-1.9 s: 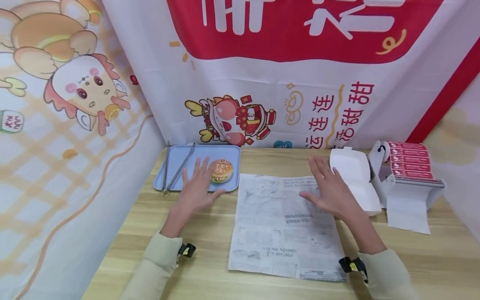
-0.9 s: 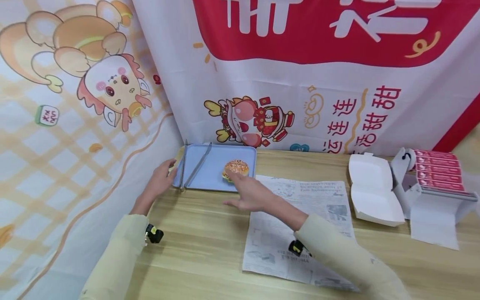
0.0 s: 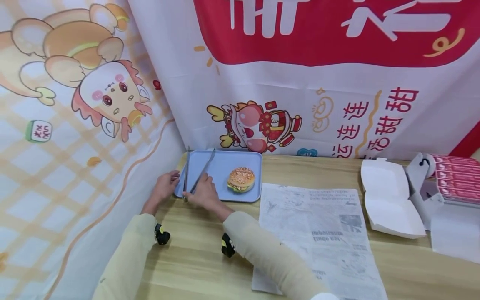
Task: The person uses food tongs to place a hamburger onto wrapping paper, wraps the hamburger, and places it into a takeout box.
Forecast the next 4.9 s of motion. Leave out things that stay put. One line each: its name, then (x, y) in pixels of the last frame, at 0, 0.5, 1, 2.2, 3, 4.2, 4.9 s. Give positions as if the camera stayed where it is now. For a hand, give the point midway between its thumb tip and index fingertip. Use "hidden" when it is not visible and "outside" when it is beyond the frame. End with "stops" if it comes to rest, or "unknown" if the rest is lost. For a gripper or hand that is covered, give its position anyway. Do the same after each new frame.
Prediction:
metal food tongs: (194, 174) (194, 171) (198, 171) (197, 168) (219, 176) (258, 183) (258, 185)
right hand: (191, 182) (190, 175) (194, 175) (198, 177) (224, 185) (263, 188) (263, 194)

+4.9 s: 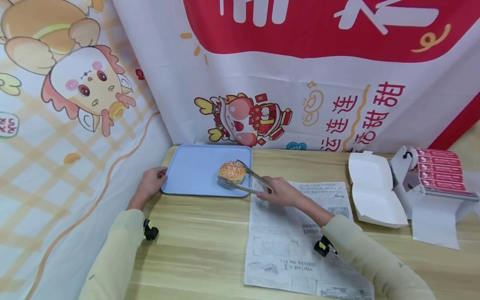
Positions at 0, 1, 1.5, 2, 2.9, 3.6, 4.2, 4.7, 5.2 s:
metal food tongs: (250, 181) (257, 180) (267, 184) (278, 189) (309, 213) (328, 227) (327, 230) stops
sesame bun hamburger: (232, 173) (240, 170) (248, 173) (258, 176) (286, 195) (305, 208) (305, 212) (307, 213) (307, 215)
left hand: (164, 172) (164, 172) (165, 171) (166, 172) (165, 172) (165, 172) (196, 172) (248, 206) (257, 225)
right hand: (255, 190) (262, 187) (271, 189) (282, 196) (318, 221) (337, 236) (336, 239) (338, 242) (339, 242)

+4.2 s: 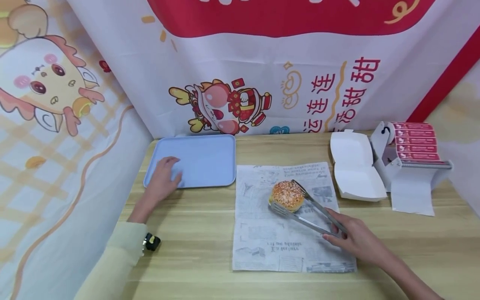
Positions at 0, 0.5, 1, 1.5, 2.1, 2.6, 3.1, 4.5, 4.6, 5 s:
metal food tongs: (310, 212) (312, 213) (312, 215) (311, 217) (311, 216) (318, 213) (300, 192) (228, 173) (224, 170) (212, 165)
left hand: (176, 166) (231, 197) (242, 214) unknown
right hand: (318, 221) (321, 223) (322, 223) (321, 225) (322, 226) (328, 222) (310, 204) (233, 186) (228, 183) (217, 176)

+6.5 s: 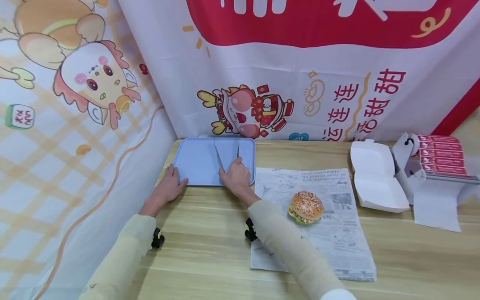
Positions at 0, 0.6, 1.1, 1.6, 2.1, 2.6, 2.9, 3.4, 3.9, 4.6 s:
newsprint-patterned wrapping paper: (307, 220) (307, 220) (307, 220) (307, 220) (307, 220) (309, 220) (308, 219) (305, 218) (293, 219) (293, 220)
left hand: (177, 173) (177, 172) (196, 170) (230, 189) (251, 207) (256, 207) (257, 206) (256, 204) (251, 199) (254, 200)
right hand: (227, 164) (228, 159) (254, 150) (280, 165) (278, 175) (281, 172) (282, 170) (281, 175) stops

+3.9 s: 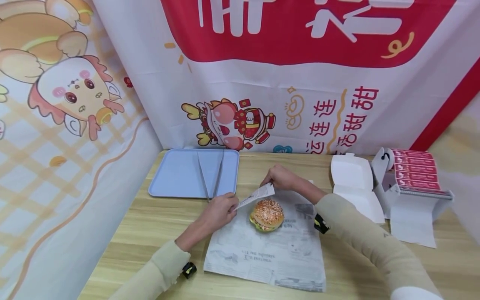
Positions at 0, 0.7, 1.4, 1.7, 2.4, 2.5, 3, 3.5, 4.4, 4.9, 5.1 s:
newsprint-patterned wrapping paper: (269, 232) (269, 232) (270, 229) (274, 228) (273, 229) (273, 229) (273, 228) (273, 228) (266, 221) stops
left hand: (229, 210) (232, 212) (230, 217) (231, 219) (265, 208) (265, 207) (267, 208) (267, 209) (266, 210) (257, 206) (260, 201)
right hand: (261, 185) (263, 186) (264, 184) (265, 183) (271, 181) (274, 183) (302, 238) (307, 250) (285, 205) (275, 195) (270, 195)

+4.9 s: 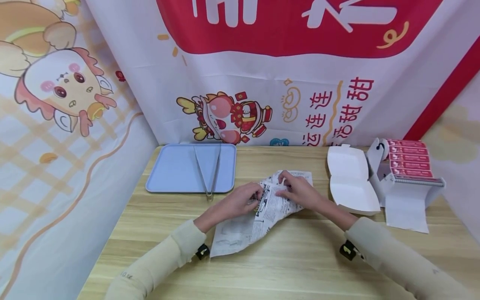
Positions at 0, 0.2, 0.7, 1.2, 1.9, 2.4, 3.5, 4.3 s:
newsprint-patterned wrapping paper: (265, 211) (265, 211) (265, 210) (265, 210) (267, 214) (274, 215) (275, 212) (276, 210)
left hand: (255, 199) (258, 195) (261, 199) (262, 202) (265, 205) (271, 206) (275, 202) (275, 201)
right hand: (273, 188) (268, 188) (267, 191) (268, 192) (271, 201) (277, 203) (283, 179) (282, 181)

